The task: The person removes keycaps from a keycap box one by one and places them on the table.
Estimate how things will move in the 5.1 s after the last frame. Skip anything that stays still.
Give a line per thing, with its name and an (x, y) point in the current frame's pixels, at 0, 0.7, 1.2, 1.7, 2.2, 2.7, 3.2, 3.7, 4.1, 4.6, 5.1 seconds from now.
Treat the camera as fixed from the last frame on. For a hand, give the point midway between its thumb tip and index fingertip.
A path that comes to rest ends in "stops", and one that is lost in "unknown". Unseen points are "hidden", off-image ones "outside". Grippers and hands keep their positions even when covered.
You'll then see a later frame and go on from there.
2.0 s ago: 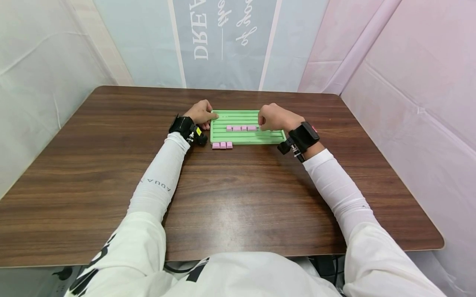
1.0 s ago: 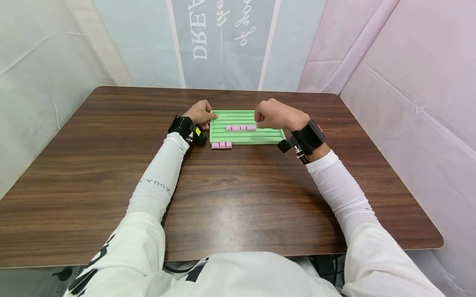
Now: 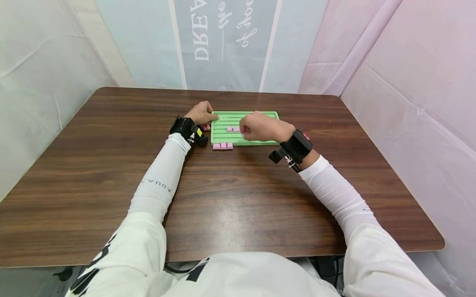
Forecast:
small pink keycap: (243, 136) (235, 144) stops
right hand: (246, 135) (237, 143) (237, 145) (237, 146) (236, 148) (236, 147) (236, 147) (234, 145) (236, 145) (246, 140) (247, 129)

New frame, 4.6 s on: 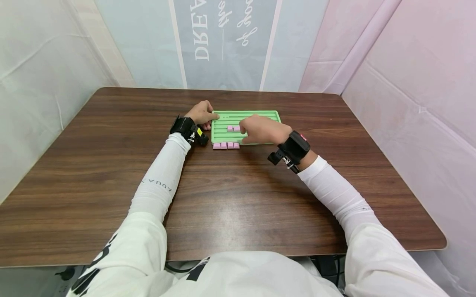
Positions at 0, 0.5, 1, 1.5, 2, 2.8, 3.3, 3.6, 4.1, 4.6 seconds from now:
right hand: (246, 140) (248, 128) (256, 124) (259, 122) (257, 123) (253, 128) stops

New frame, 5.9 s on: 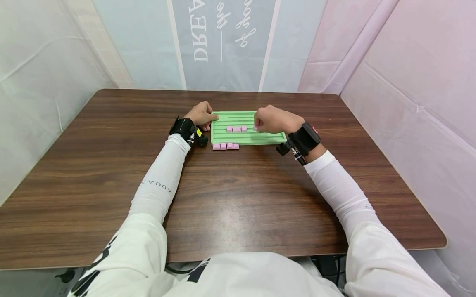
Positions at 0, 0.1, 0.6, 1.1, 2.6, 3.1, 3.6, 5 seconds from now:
wide pink keycap: (257, 129) (257, 129) (254, 131) (248, 135) (242, 147) stops
right hand: (260, 130) (260, 131) (257, 134) (251, 138) (249, 147) (249, 146) (249, 146) (255, 137)

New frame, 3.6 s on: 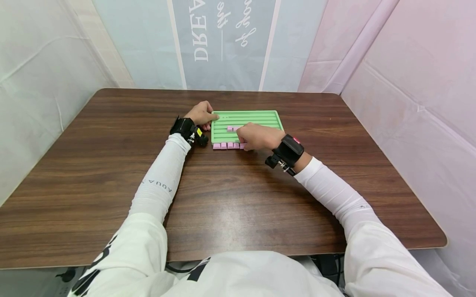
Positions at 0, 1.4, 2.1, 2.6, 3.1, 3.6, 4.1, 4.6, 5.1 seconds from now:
right hand: (249, 146) (256, 137) (249, 122) (247, 120) (245, 125) stops

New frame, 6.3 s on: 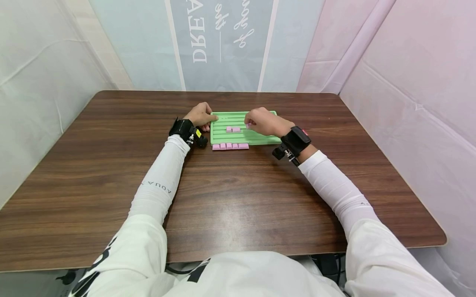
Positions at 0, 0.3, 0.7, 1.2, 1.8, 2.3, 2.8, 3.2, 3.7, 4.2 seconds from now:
small pink keycap: (248, 126) (251, 127) (254, 126) (253, 130) (252, 136) (252, 143) stops
right hand: (249, 126) (252, 127) (255, 126) (255, 130) (256, 137) (256, 144) stops

